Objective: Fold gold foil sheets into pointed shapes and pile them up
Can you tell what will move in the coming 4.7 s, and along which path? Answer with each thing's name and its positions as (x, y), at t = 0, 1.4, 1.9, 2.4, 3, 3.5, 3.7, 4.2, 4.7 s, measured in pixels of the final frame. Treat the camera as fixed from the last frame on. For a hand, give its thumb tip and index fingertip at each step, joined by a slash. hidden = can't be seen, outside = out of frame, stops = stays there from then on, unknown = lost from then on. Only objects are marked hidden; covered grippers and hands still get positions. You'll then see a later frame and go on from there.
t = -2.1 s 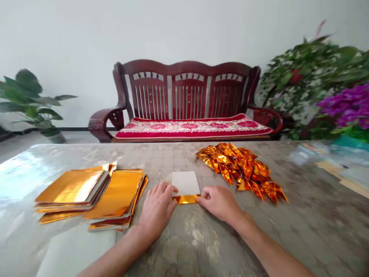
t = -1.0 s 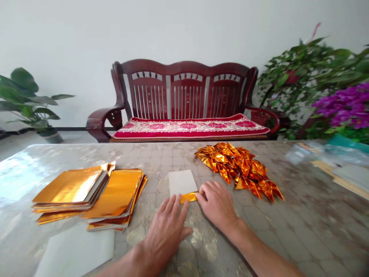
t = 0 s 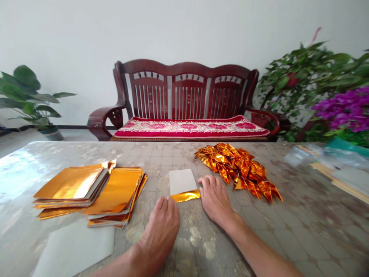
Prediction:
small gold foil sheet with white backing: (184, 186) (178, 200) (182, 199) (179, 216) (184, 222) (190, 194) (188, 184) stops
left hand: (169, 213)/(172, 211) (186, 217)/(190, 218) (180, 204)/(188, 196) (175, 201)/(177, 198) (175, 204)/(174, 202) (174, 195)/(182, 193) (177, 195)/(181, 195) (180, 196)/(179, 200) (184, 196)/(181, 203)
right hand: (203, 188)/(199, 184) (201, 189)/(198, 184) (193, 202)/(189, 194) (189, 208)/(188, 202) (194, 206)/(193, 203) (205, 196)/(200, 198) (200, 196)/(198, 202) (196, 199)/(194, 200) (192, 202)/(190, 203)

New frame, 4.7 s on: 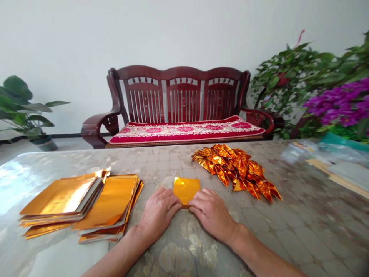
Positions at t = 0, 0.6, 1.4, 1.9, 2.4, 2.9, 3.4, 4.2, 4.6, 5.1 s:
left hand: (181, 201)/(180, 209) (176, 197)/(172, 206) (176, 197)/(169, 204) (176, 198)/(169, 203) (176, 197)/(170, 203) (176, 197)/(170, 201) (176, 199)/(170, 202) (177, 213)/(187, 200) (175, 218)/(185, 201) (173, 222)/(182, 204)
right hand: (190, 207)/(188, 208) (196, 199)/(196, 204) (196, 198)/(196, 200) (196, 197)/(197, 199) (196, 196)/(196, 200) (196, 197)/(196, 199) (196, 198)/(196, 199) (193, 199)/(193, 200) (195, 207)/(190, 206) (206, 216)/(194, 207)

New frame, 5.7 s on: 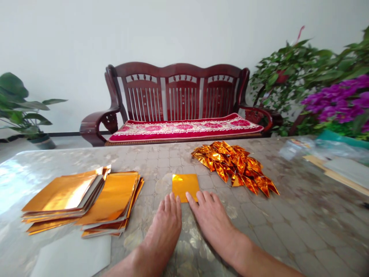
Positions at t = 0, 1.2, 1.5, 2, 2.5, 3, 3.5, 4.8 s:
small gold foil sheet with white backing: (186, 188) (185, 186) (183, 186) (181, 185) (180, 176) (186, 190) (184, 196) (187, 190)
left hand: (173, 217)/(179, 200) (173, 193)/(171, 193) (171, 190)/(172, 193) (172, 192)/(168, 174) (175, 186)/(166, 171) (172, 191)/(167, 174) (184, 202)/(188, 205) (177, 196)/(177, 202)
right hand: (200, 208)/(188, 194) (200, 202)/(194, 196) (199, 203)/(192, 195) (196, 203)/(190, 197) (191, 195)/(194, 180) (203, 191)/(202, 194) (195, 197)/(195, 200) (194, 194)/(197, 199)

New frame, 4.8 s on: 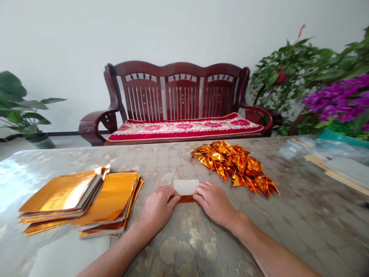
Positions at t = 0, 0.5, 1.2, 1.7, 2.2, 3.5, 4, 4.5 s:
small gold foil sheet with white backing: (186, 190) (185, 191) (185, 190) (186, 189) (185, 189) (184, 194) (186, 197) (183, 204)
left hand: (177, 196)/(176, 202) (177, 194)/(172, 201) (177, 194)/(171, 201) (176, 194)/(176, 189) (179, 209)/(188, 201) (165, 196)/(172, 191) (176, 201)/(181, 194) (175, 199)/(181, 193)
right hand: (194, 194)/(197, 199) (195, 194)/(196, 195) (196, 192)/(198, 194) (196, 193)/(198, 193) (194, 193)/(195, 198) (194, 206)/(192, 210) (195, 200)/(188, 201) (193, 203)/(183, 199)

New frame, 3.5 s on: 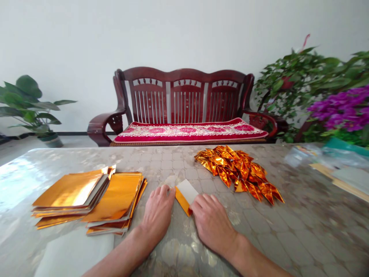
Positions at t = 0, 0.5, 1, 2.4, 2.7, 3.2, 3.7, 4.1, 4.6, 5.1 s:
small gold foil sheet with white backing: (187, 197) (189, 201) (186, 207) (187, 206) (186, 202) (187, 198) stops
left hand: (168, 198)/(174, 193) (178, 204)/(184, 197) (178, 201)/(183, 196) (185, 221)/(184, 208) (179, 209)/(182, 210) (180, 201)/(177, 205) (176, 200)/(172, 204) stops
right hand: (196, 210)/(194, 214) (198, 203)/(191, 204) (195, 206)/(185, 203) (199, 208)/(196, 208) (196, 203)/(196, 208) (199, 192)/(198, 198) (197, 194)/(197, 198) (197, 193)/(198, 197) (199, 192)/(199, 195) (198, 194)/(198, 193)

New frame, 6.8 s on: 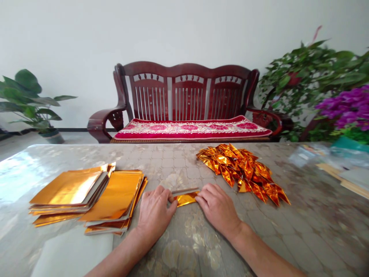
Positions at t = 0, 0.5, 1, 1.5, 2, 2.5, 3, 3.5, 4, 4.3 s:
left hand: (174, 200)/(171, 204) (174, 200)/(171, 202) (183, 212)/(191, 202) (183, 209)/(193, 200) (181, 214)/(190, 204) (192, 231)/(189, 205) (192, 226)/(190, 201) (187, 227)/(184, 204) (186, 226)/(186, 209) (182, 224)/(191, 211)
right hand: (198, 196)/(200, 200) (198, 197)/(200, 200) (198, 197)/(200, 199) (200, 196)/(199, 198) (199, 196)/(199, 197) (200, 196)/(198, 198) (190, 210)/(183, 201) (190, 221)/(189, 196) (199, 210)/(197, 189) (201, 201)/(199, 187)

